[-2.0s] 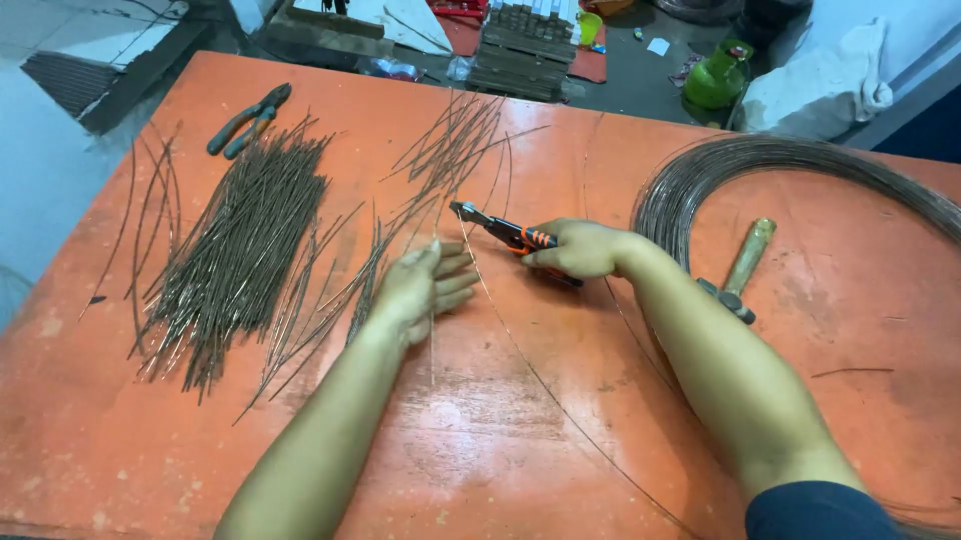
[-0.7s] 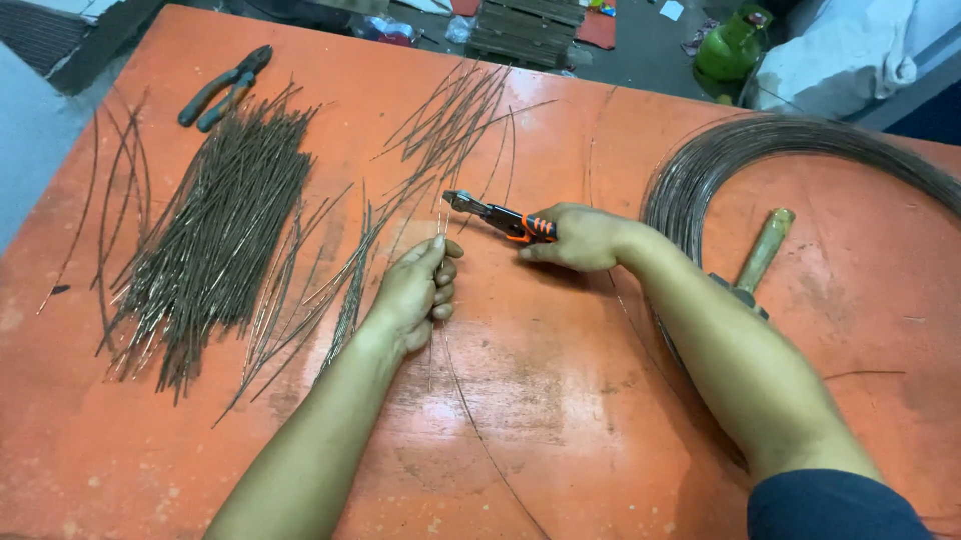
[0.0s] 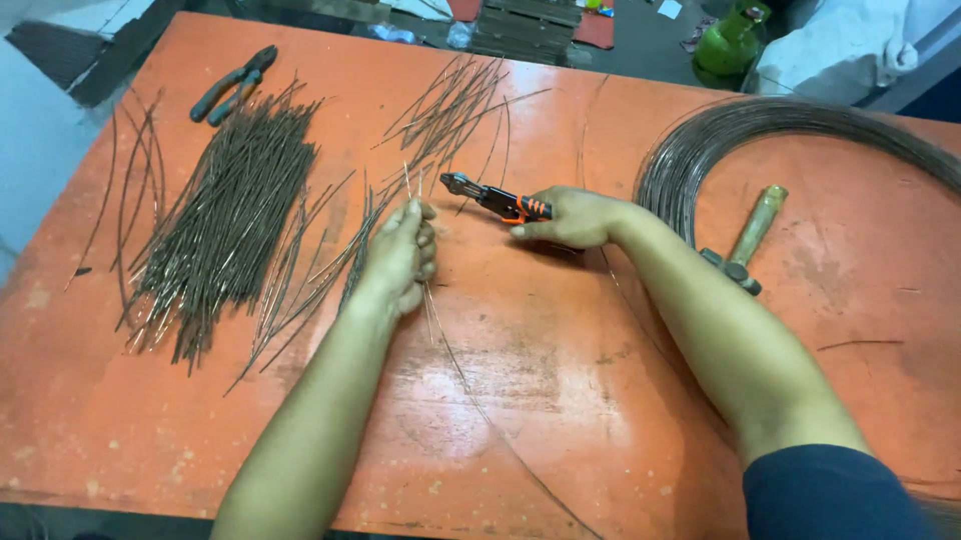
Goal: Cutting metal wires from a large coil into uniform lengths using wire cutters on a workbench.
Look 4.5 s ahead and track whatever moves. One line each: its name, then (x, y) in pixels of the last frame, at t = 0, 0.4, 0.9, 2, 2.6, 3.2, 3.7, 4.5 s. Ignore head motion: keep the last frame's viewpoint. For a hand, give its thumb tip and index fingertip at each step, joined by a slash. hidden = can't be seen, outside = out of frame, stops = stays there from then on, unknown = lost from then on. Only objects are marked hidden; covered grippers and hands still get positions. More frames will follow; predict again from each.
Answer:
orange and black wire cutters: (509, 206) (501, 251) (501, 263) (503, 257) (503, 240) (520, 199) stops
short straight wire piece: (417, 252) (384, 199) (400, 183) (409, 176) (378, 185) (467, 266) (445, 264) (442, 255)
long metal wire strand: (473, 397) (494, 377) (506, 374) (507, 369) (548, 376) (552, 362) (482, 369) (474, 372)
left hand: (413, 204)/(431, 215) (367, 135)/(388, 142) (383, 116)/(407, 125) (396, 109)/(421, 121) (355, 116)/(380, 119) (462, 218)/(488, 227) (446, 215)/(467, 226) (443, 212)/(462, 221)
right hand: (512, 234)/(528, 232) (521, 276)/(516, 266) (519, 285)/(510, 275) (522, 280)/(513, 272) (522, 267)/(525, 260) (528, 228)/(534, 224) (526, 231)/(536, 228) (516, 229)/(532, 230)

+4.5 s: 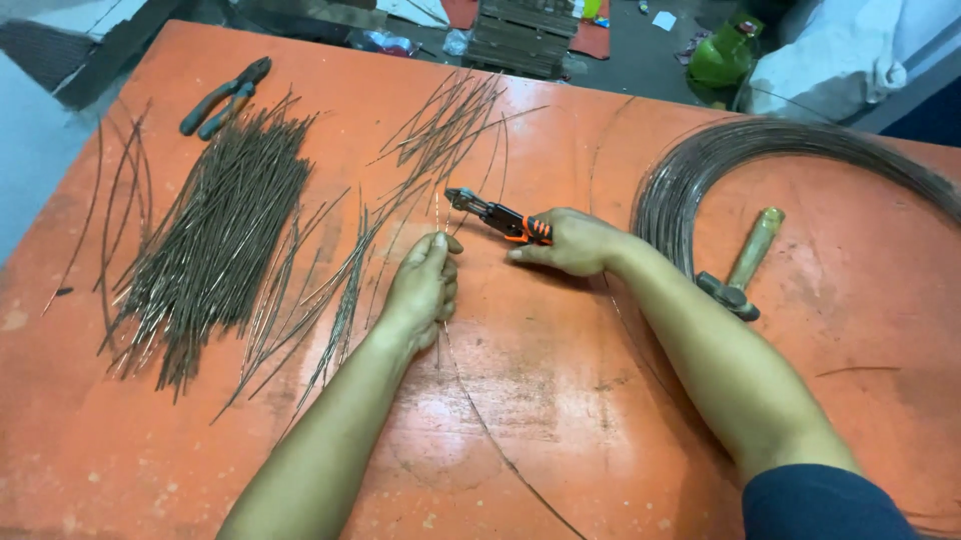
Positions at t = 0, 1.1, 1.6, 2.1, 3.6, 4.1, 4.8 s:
orange and black wire cutters: (514, 224) (507, 283) (508, 282) (508, 281) (523, 230) stops
short straight wire piece: (438, 280) (400, 208) (409, 203) (408, 202) (458, 299) (451, 298) (453, 280)
long metal wire strand: (470, 402) (506, 384) (515, 389) (518, 388) (528, 400) (493, 398) (494, 401)
left hand: (439, 238)/(459, 246) (388, 140)/(410, 142) (398, 138)/(422, 141) (395, 137)/(419, 140) (457, 253)/(482, 261) (452, 250)/(473, 259) (452, 241)/(472, 251)
right hand: (514, 254)/(530, 255) (529, 312)/(520, 296) (529, 309)/(523, 300) (531, 309)/(524, 298) (540, 265)/(547, 257) (531, 270)/(536, 262) (527, 257)/(537, 256)

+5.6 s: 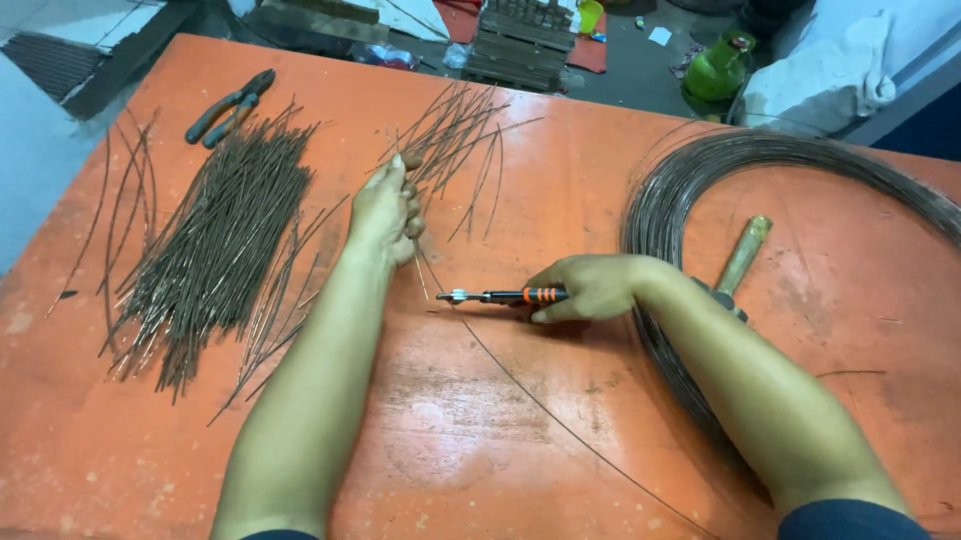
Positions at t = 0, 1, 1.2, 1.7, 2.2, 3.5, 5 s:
orange and black wire cutters: (514, 297) (514, 294) (514, 294) (512, 295) (512, 292) (520, 268) (527, 305)
short straight wire piece: (410, 224) (410, 221) (412, 220) (413, 218) (411, 216) (378, 240) (399, 237)
long metal wire strand: (526, 390) (531, 388) (532, 388) (536, 399) (540, 405) (675, 526) hidden
left hand: (394, 159)/(419, 160) (394, 161)/(421, 160) (394, 160)/(421, 160) (398, 159)/(424, 156) (395, 157)/(421, 153) (376, 184)/(394, 185) (411, 187)/(423, 191)
right hand: (537, 323)/(529, 313) (537, 321)/(531, 312) (537, 323)/(532, 312) (530, 324)/(528, 307) (527, 317)/(526, 306) (537, 300)/(536, 292) (525, 337)/(546, 281)

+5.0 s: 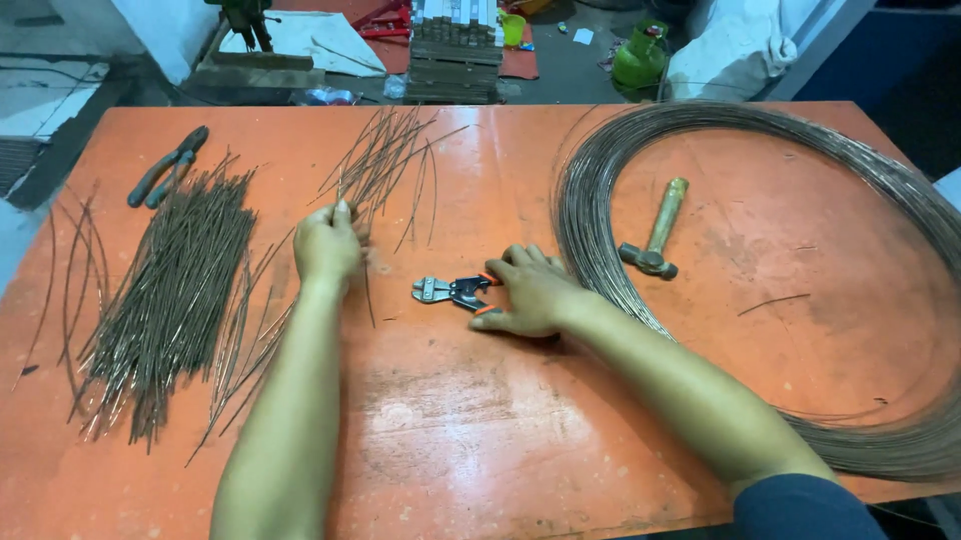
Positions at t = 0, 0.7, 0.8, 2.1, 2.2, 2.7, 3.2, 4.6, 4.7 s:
short straight wire piece: (344, 255) (391, 268) (391, 267) (388, 274) (396, 281) (412, 324) (405, 291) (412, 288) (408, 296)
long metal wire strand: hidden (553, 177) (552, 175) (428, 293) (438, 295) (505, 326) (473, 322) (466, 347) (472, 332)
left hand: (345, 206)/(359, 209) (394, 220)/(408, 221) (391, 220)/(407, 221) (365, 224)/(381, 221) (386, 230)/(395, 224) (491, 287)/(491, 282) (418, 229)/(420, 236) (437, 235)/(441, 232) (460, 244)/(460, 245)
right hand: (472, 323)/(486, 269) (527, 216)/(544, 199) (527, 211)/(545, 197) (434, 294)/(422, 279) (433, 291)/(422, 280) (474, 201)/(481, 201) (457, 302)/(453, 293) (463, 348)/(457, 328) (469, 309)/(464, 309)

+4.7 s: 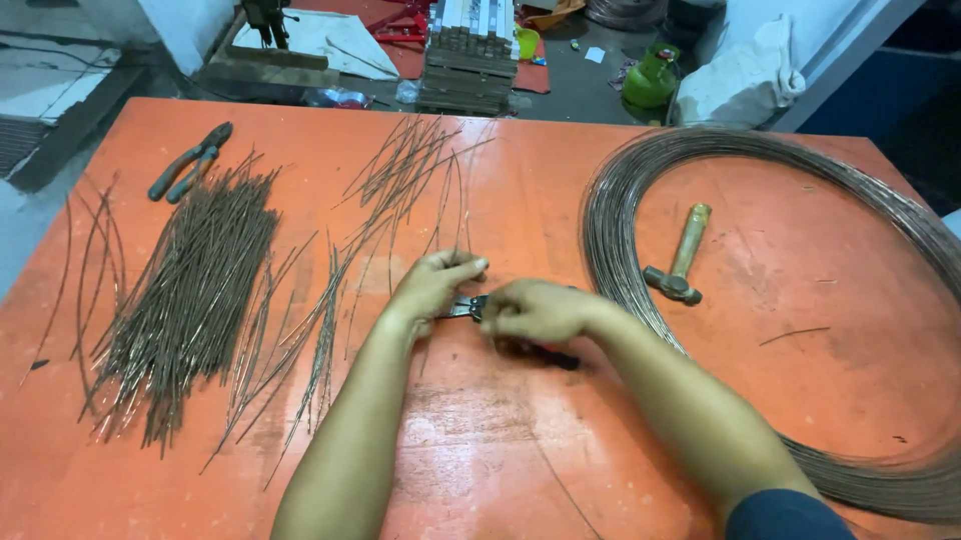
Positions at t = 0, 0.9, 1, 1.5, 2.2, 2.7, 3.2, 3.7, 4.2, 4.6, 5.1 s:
short straight wire piece: (431, 312) (421, 304) (426, 307) (433, 315) (436, 306) (441, 311) (444, 295) (437, 317) (436, 313) (450, 309) (443, 323)
long metal wire strand: (495, 353) (527, 343) (522, 347) (508, 345) (517, 338) (561, 329) (507, 348) (494, 339) (533, 327) (517, 347) (513, 344)
left hand: (487, 263)/(486, 263) (462, 249)/(463, 263) (469, 247)/(467, 259) (501, 289)/(501, 287) (481, 248)/(476, 244) (480, 253)/(479, 247) (461, 236)/(461, 233) (495, 275)/(492, 273) (480, 249)/(477, 262) (489, 261)/(482, 255) (502, 284)/(502, 292)
right hand: (495, 329)/(488, 328) (510, 302)/(501, 282) (511, 340)/(503, 320) (510, 222)/(502, 234) (503, 310)/(508, 291) (520, 205)/(510, 188) (495, 314)/(492, 298) (514, 226)/(506, 238) (507, 249)/(495, 232) (538, 384)/(525, 364) (524, 257)/(521, 269)

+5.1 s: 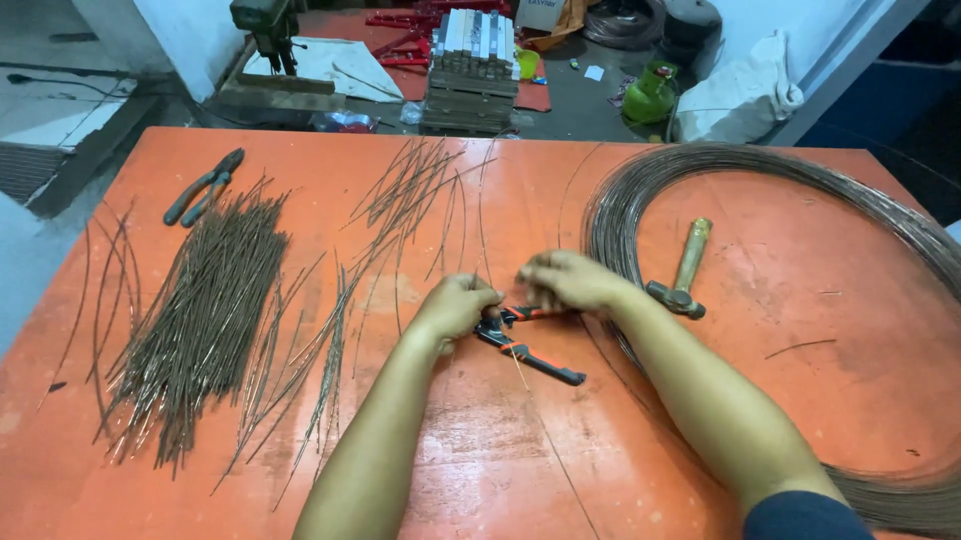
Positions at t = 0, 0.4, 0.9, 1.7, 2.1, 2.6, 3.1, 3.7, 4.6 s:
short straight wire piece: (446, 337) (468, 367) (441, 325) (453, 347) (435, 322) (432, 342) (433, 340) (423, 302) (424, 301)
long metal wire strand: (515, 357) (528, 349) (512, 364) (517, 367) (518, 357) (509, 367) (525, 358) (481, 378) (479, 389)
left hand: (503, 298)/(503, 305) (527, 311)/(519, 316) (464, 261)/(462, 267) (516, 340)/(508, 346) (465, 261)/(463, 267) (495, 307)/(484, 313) (499, 295)/(488, 304) (444, 263)/(442, 245) (435, 246)/(435, 233)
right hand: (525, 271)/(522, 283) (494, 224)/(489, 214) (517, 385)/(507, 373) (488, 246)/(485, 237) (509, 338)/(503, 333) (510, 278)/(507, 294) (488, 280)/(485, 275) (475, 402)/(490, 392) (477, 410)/(489, 406)

